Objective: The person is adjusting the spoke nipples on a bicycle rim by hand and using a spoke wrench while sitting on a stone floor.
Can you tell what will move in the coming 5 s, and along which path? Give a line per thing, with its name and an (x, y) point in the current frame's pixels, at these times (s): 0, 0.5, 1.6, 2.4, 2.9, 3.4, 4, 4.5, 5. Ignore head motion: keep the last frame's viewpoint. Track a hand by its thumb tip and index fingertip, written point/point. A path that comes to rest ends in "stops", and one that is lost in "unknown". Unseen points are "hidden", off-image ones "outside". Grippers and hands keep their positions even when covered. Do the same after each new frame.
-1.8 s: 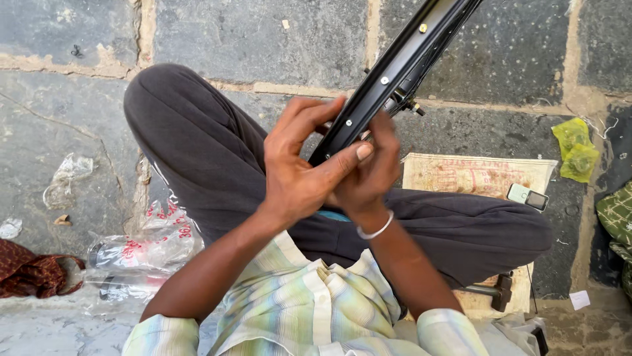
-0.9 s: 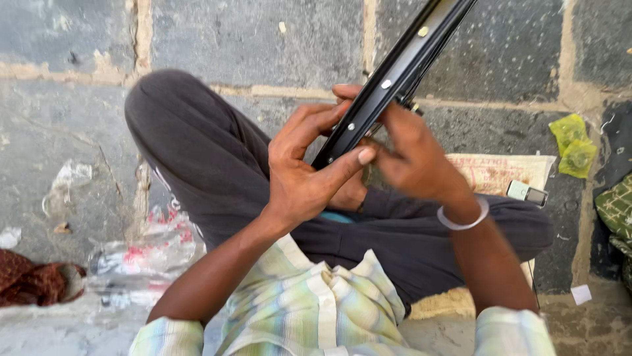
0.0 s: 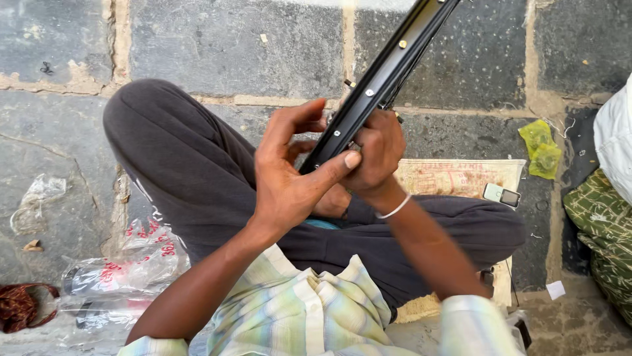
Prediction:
black spoked bicycle wheel: (377, 81) (374, 85) (352, 88) (364, 96) (363, 89) (376, 86) (370, 85) (372, 87) (364, 90)
small round metal spoke wrench: (354, 147) hidden (323, 136) (333, 145) (342, 137) (346, 147) (341, 148) (344, 149) hidden
left hand: (350, 159)/(322, 106) (352, 156)/(335, 121) (322, 155)/(298, 132) (331, 159)/(309, 134) (343, 168)/(335, 133) (350, 166)/(343, 138) (350, 174)/(346, 134) (338, 157)/(315, 122) (341, 160)/(331, 127)
right hand: (326, 132)/(351, 123) (341, 153)/(330, 119) (334, 150)/(330, 128) (329, 160)/(323, 128) (334, 145)/(352, 126) (339, 149)/(353, 135) (331, 150)/(346, 138) (326, 142)/(349, 138) (323, 150)/(337, 141)

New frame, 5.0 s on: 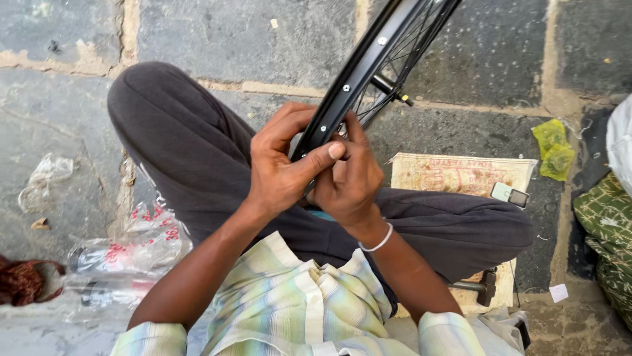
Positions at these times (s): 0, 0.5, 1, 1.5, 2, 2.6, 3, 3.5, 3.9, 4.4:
black spoked bicycle wheel: (371, 79) (386, 80) (378, 78) (375, 84) (375, 84) (365, 83) (380, 85) (375, 78) (380, 76) (374, 79)
left hand: (344, 150)/(336, 115) (355, 165)/(351, 128) (346, 156)/(338, 118) (348, 153)/(322, 123) (352, 157)/(334, 132) (344, 152)/(326, 131) (352, 164)/(347, 119) (353, 155)/(334, 119) (347, 157)/(337, 112) (351, 149)/(322, 107)
right hand: (326, 140)/(341, 130) (348, 151)/(354, 128) (335, 151)/(351, 125) (334, 141)/(356, 129) (350, 137)/(359, 115) (339, 157)/(334, 124) (336, 156)/(362, 133) (321, 134)/(352, 118) (341, 147)/(354, 123) (332, 141)/(352, 124)

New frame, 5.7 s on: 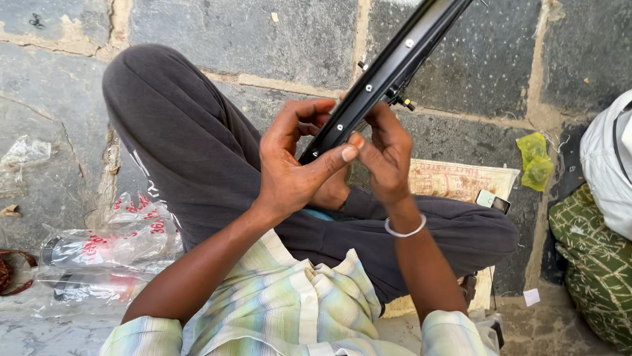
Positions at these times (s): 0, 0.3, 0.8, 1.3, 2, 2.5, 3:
black spoked bicycle wheel: (385, 79) (395, 84) (394, 85) stops
left hand: (351, 151)/(330, 105) (360, 160)/(342, 133) (357, 159)/(339, 128) (359, 159)/(340, 133) (365, 166)/(340, 120) (362, 160)/(338, 116) (384, 138)/(372, 98)
right hand: (362, 130)/(357, 98) (349, 144)/(353, 107) (354, 144)/(355, 124) (345, 141)/(357, 116) (364, 160)/(346, 108) (356, 128)/(363, 112) (350, 139)/(350, 126)

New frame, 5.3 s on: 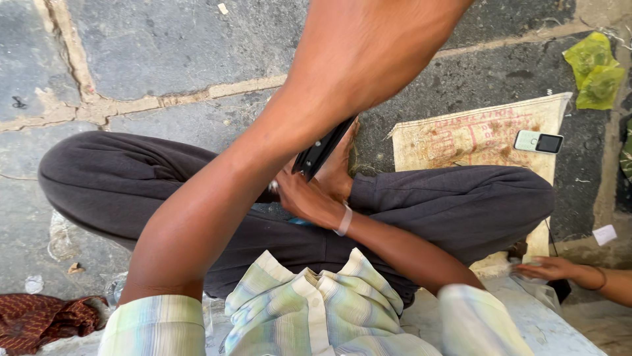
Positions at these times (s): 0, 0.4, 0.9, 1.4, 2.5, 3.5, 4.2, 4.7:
black spoked bicycle wheel: (324, 146) (374, 66) (319, 67) (309, 70) (314, 67) (306, 64) (313, 82) (302, 86)
small round metal spoke wrench: hidden (392, 134) (294, 133) (255, 127) (261, 116) hidden hidden hidden
left hand: outside/(445, 0) (362, 153)/(345, 89) (268, 179)/(252, 136) (260, 168)/(224, 133) (262, 168)/(234, 117) (289, 170)/(270, 114) (296, 162)/(276, 121) (290, 156)/(256, 98)
right hand: (275, 181)/(274, 167) (382, 161)/(392, 152) (285, 156)/(298, 133) (273, 151)/(250, 122) (251, 148)/(259, 109) (267, 136)/(281, 109) (291, 145)/(299, 122) (265, 152)/(288, 113)

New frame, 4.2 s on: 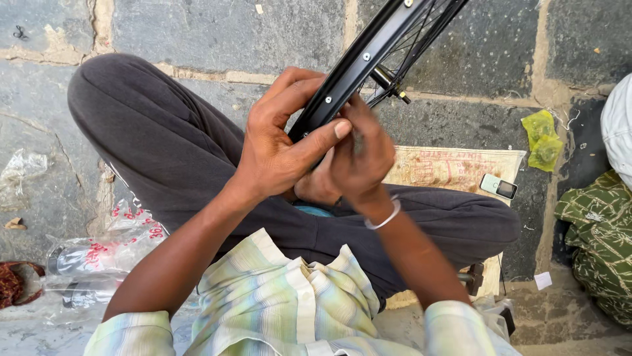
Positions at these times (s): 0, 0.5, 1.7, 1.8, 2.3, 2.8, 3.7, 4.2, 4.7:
black spoked bicycle wheel: (375, 69) (373, 67) (387, 69) (387, 66) (388, 66) (397, 40) (392, 46) (394, 48) (396, 43)
left hand: (344, 132)/(335, 94) (344, 123)/(330, 69) (359, 131)/(341, 73) (360, 132)/(343, 77) (368, 128)/(343, 82) (362, 117)/(345, 71) (344, 131)/(325, 85) (357, 138)/(352, 90) (357, 121)/(336, 77)
right hand: (336, 121)/(349, 102) (322, 117)/(347, 90) (338, 128)/(359, 101) (348, 106)/(358, 85) (359, 117)/(371, 92) (370, 94)/(385, 76) (338, 105)/(351, 68) (336, 117)/(355, 102) (341, 108)/(366, 101)

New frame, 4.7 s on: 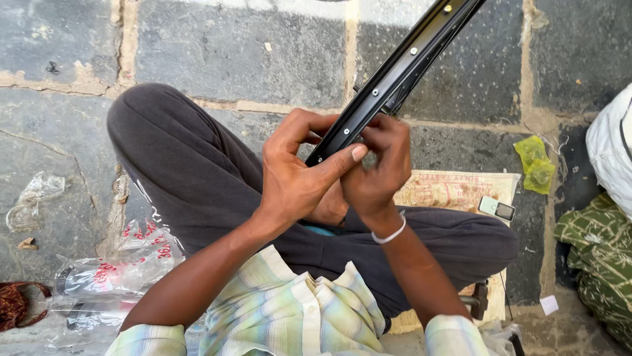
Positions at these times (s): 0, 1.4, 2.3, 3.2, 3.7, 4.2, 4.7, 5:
black spoked bicycle wheel: (393, 81) (398, 81) (389, 82) (377, 99) (380, 95) (381, 94) (382, 85) (400, 73)
small round metal spoke wrench: hidden hidden hidden (334, 130) (342, 129) (344, 126) (345, 124) (358, 139)
left hand: (359, 147)/(340, 108) (369, 150)/(348, 112) (349, 160)/(326, 119) (337, 154)/(319, 112) (344, 149)/(319, 106) (345, 148)/(317, 106) (343, 147)/(319, 108) (353, 154)/(328, 95)
right hand: (344, 135)/(366, 130) (355, 125)/(378, 96) (341, 137)/(340, 115) (327, 123)/(343, 102) (329, 129)/(328, 110) (336, 118)/(345, 82) (345, 137)/(343, 111) (330, 123)/(373, 108)

